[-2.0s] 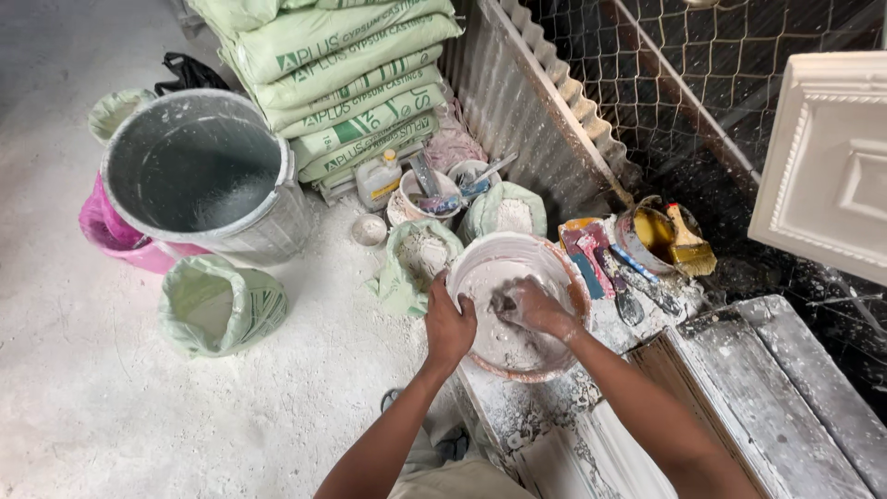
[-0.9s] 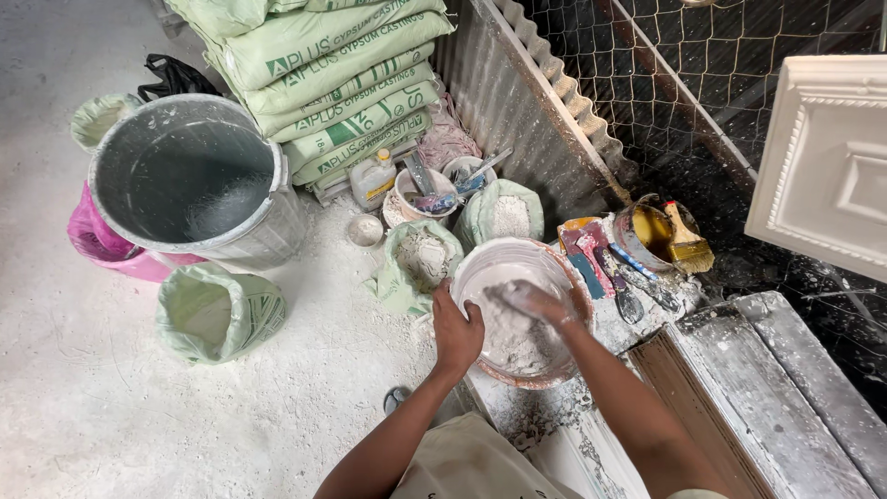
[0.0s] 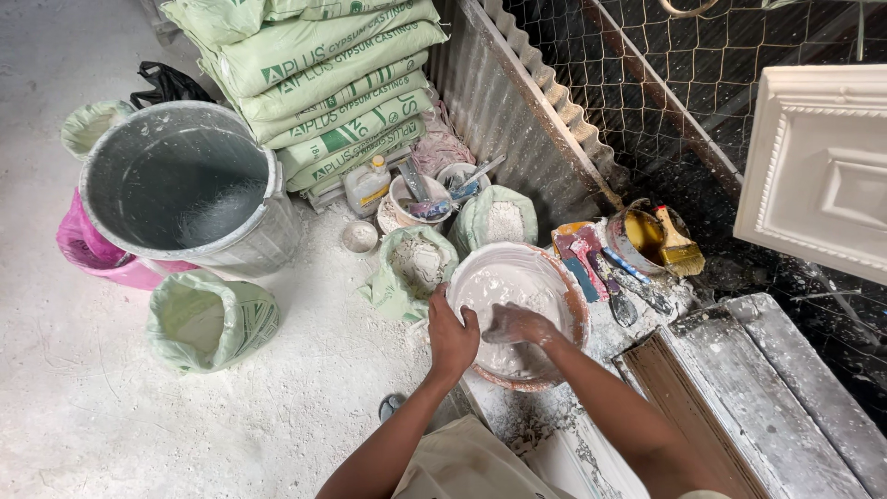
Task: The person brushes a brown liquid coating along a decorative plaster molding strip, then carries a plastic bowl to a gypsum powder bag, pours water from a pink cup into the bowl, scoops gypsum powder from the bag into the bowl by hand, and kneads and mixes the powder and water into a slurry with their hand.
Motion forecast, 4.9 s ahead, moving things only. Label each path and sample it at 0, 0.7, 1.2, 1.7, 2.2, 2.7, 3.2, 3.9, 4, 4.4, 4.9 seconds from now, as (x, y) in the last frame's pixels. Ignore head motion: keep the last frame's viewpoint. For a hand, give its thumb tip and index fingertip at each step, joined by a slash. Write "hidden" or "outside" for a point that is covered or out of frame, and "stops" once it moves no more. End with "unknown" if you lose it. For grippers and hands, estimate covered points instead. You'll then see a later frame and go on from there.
right hand: (481, 340)/(497, 331) (487, 306)/(488, 307) (470, 317)/(473, 313) (479, 331)/(477, 328) (476, 321)/(482, 303) (473, 327)/(475, 323) (502, 325)/(502, 328) (498, 312)/(500, 307) (495, 312)/(500, 304) (489, 327)/(492, 325) (497, 308)/(500, 307)

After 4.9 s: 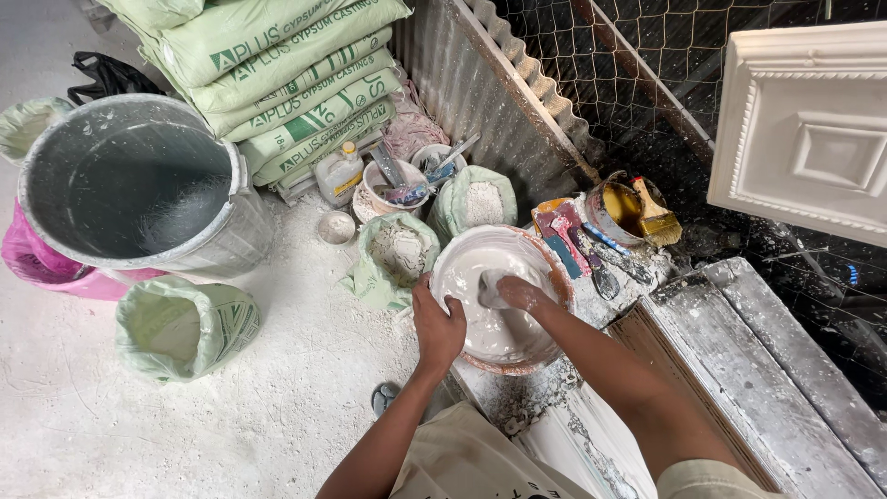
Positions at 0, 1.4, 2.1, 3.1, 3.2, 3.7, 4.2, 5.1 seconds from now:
right hand: (482, 291)/(485, 289) (488, 332)/(496, 334) (470, 323)/(472, 324) (472, 310)/(465, 303) (480, 303)/(471, 297) (485, 325)/(482, 320) (479, 312)/(479, 308) (468, 321)/(474, 321)

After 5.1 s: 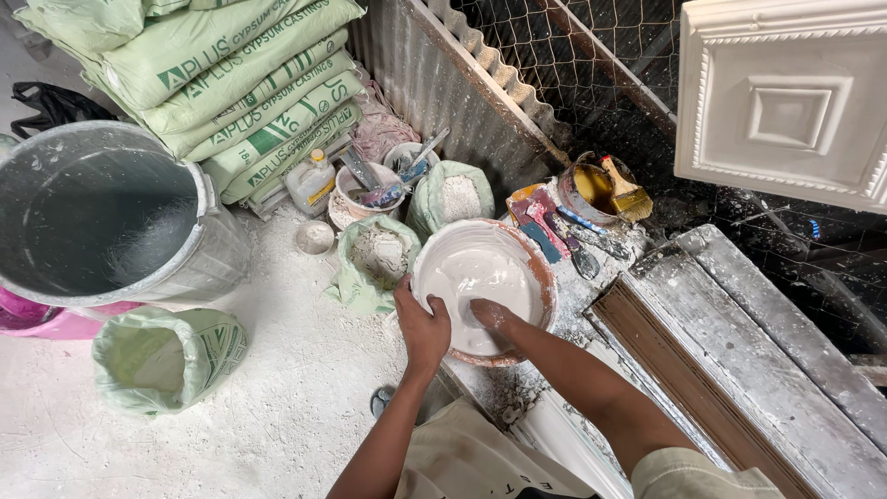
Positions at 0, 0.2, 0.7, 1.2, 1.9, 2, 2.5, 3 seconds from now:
right hand: (455, 317)/(461, 316) (449, 311)/(455, 313) (454, 324)/(459, 320) (443, 311)/(445, 308) (452, 332)/(450, 329) (458, 338)/(456, 335) (476, 303)/(476, 300) (451, 317)/(451, 314)

